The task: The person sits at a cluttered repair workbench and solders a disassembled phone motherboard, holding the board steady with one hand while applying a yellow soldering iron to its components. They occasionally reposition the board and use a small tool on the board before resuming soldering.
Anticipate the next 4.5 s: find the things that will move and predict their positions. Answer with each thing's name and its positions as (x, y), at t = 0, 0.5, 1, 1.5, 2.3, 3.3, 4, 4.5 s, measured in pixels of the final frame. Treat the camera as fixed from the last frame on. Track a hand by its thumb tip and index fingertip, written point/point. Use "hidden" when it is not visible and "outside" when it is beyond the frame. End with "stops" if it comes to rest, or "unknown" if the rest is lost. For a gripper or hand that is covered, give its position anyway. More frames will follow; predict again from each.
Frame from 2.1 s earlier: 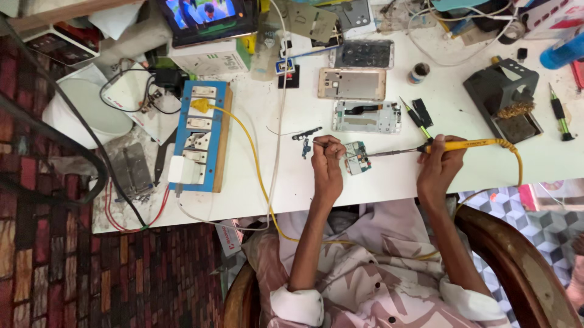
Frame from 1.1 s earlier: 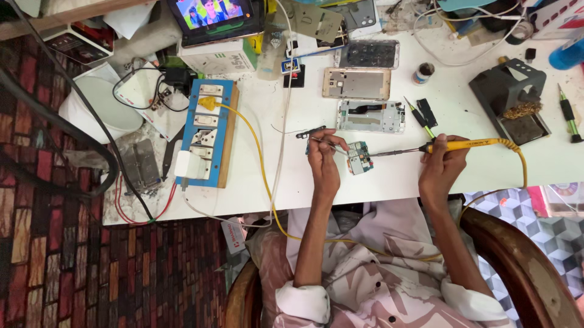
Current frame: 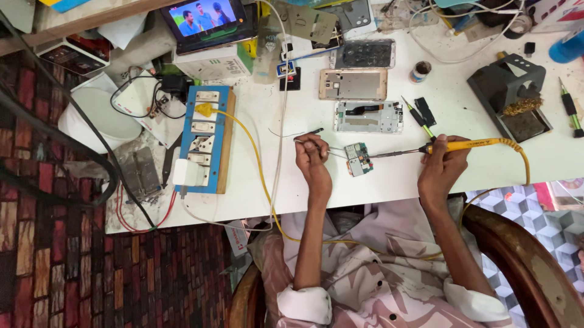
metal tweezers: (324, 149) (326, 150) (329, 149) (328, 152) (332, 152) (336, 157) stops
left hand: (307, 139)/(318, 140) (313, 141)/(321, 143) (317, 140)/(326, 144) (319, 142)/(327, 144) (321, 144)/(330, 146) (324, 146)/(333, 149) stops

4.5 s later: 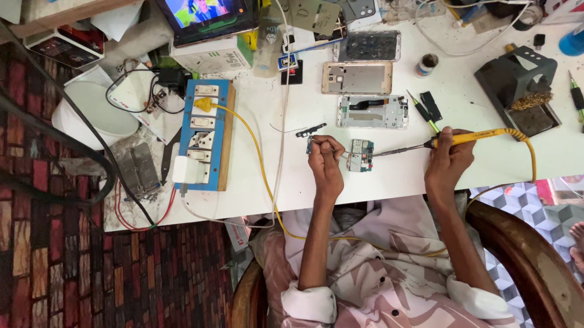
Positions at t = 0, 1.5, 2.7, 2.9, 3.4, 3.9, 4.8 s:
metal tweezers: (339, 151) (332, 142) (349, 157) (348, 156) (334, 137) (336, 140) hidden
left hand: (325, 142)/(334, 146) (328, 135)/(336, 131) (328, 148)/(340, 151) (331, 147)/(340, 148) (323, 131)/(330, 130) (329, 134)/(337, 133) (337, 140)/(344, 143)

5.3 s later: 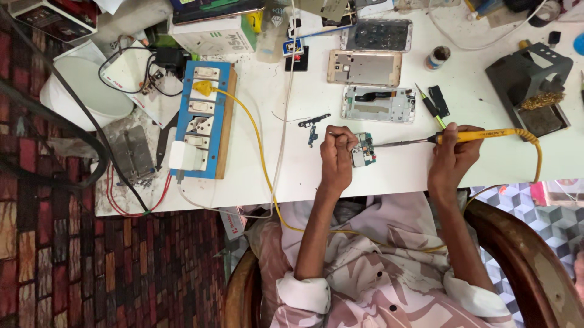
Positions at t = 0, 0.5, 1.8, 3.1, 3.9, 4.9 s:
yellow soldering iron: (450, 138) (450, 137) (465, 147) (457, 143) (453, 142) (452, 142)
right hand: (453, 124)/(454, 132) (455, 124)/(455, 130) (475, 132)/(472, 147) (466, 128)/(465, 138) (458, 127)/(464, 137) (457, 128)/(465, 133)

